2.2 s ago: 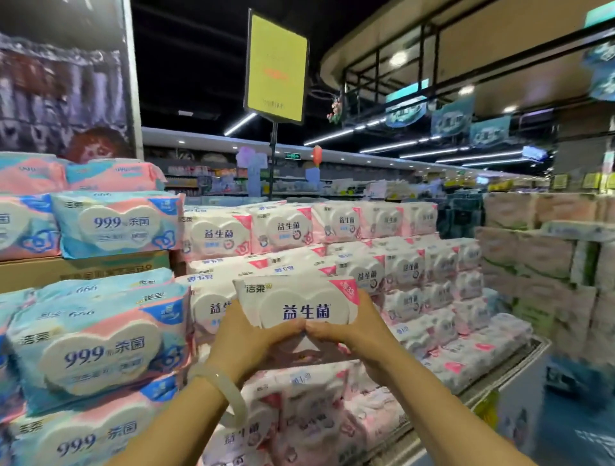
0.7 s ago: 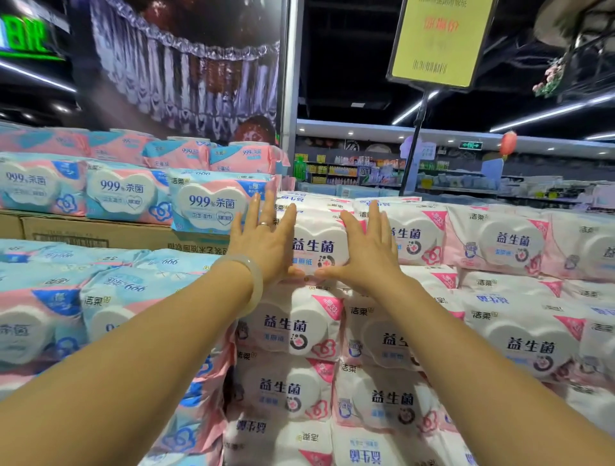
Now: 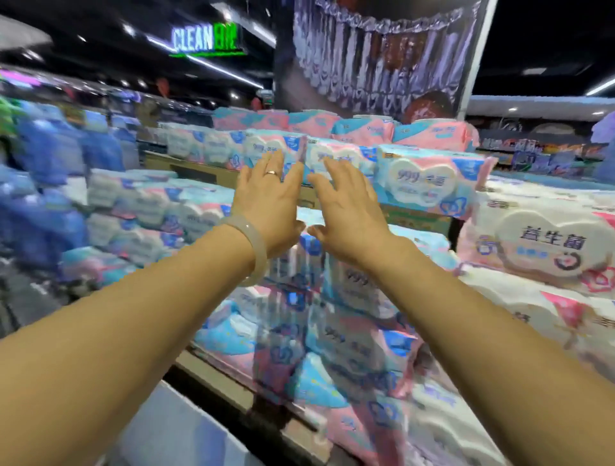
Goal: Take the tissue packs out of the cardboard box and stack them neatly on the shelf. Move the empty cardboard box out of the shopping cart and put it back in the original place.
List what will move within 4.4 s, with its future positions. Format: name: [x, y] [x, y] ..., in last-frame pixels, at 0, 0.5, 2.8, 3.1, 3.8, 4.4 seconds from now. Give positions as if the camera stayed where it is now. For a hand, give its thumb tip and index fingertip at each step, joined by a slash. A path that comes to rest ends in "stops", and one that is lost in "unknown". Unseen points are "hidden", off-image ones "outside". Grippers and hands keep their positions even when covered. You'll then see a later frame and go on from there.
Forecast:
left hand: [305, 219]/[299, 156] outside outside outside outside unknown
right hand: [306, 223]/[310, 169] outside outside outside outside unknown

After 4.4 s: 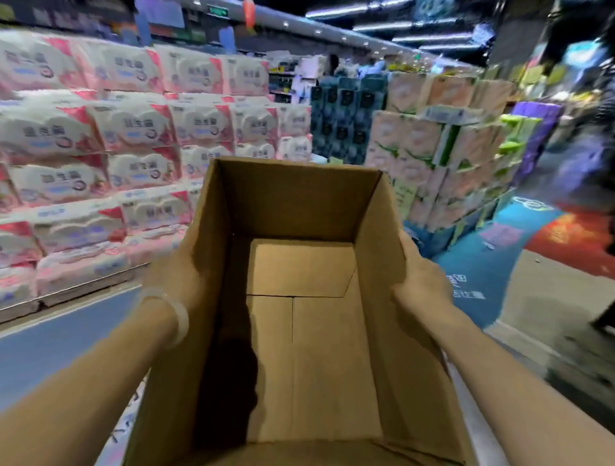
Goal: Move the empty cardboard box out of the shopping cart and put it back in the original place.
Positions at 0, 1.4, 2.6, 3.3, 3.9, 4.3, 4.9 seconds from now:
open brown cardboard box: [296, 322] [514, 213] [566, 175] [584, 162] [592, 156] [586, 153] [566, 146]
left hand: [205, 265]/[199, 217] [494, 166]/[500, 147] [554, 147]/[558, 137] [571, 141]/[574, 131] [579, 137]/[586, 129] [575, 137]/[577, 130] [557, 134]/[557, 128]
right hand: [396, 271]/[400, 218] [587, 196]/[602, 171] [612, 160]/outside outside outside [614, 141]/outside [587, 136]/[589, 130]

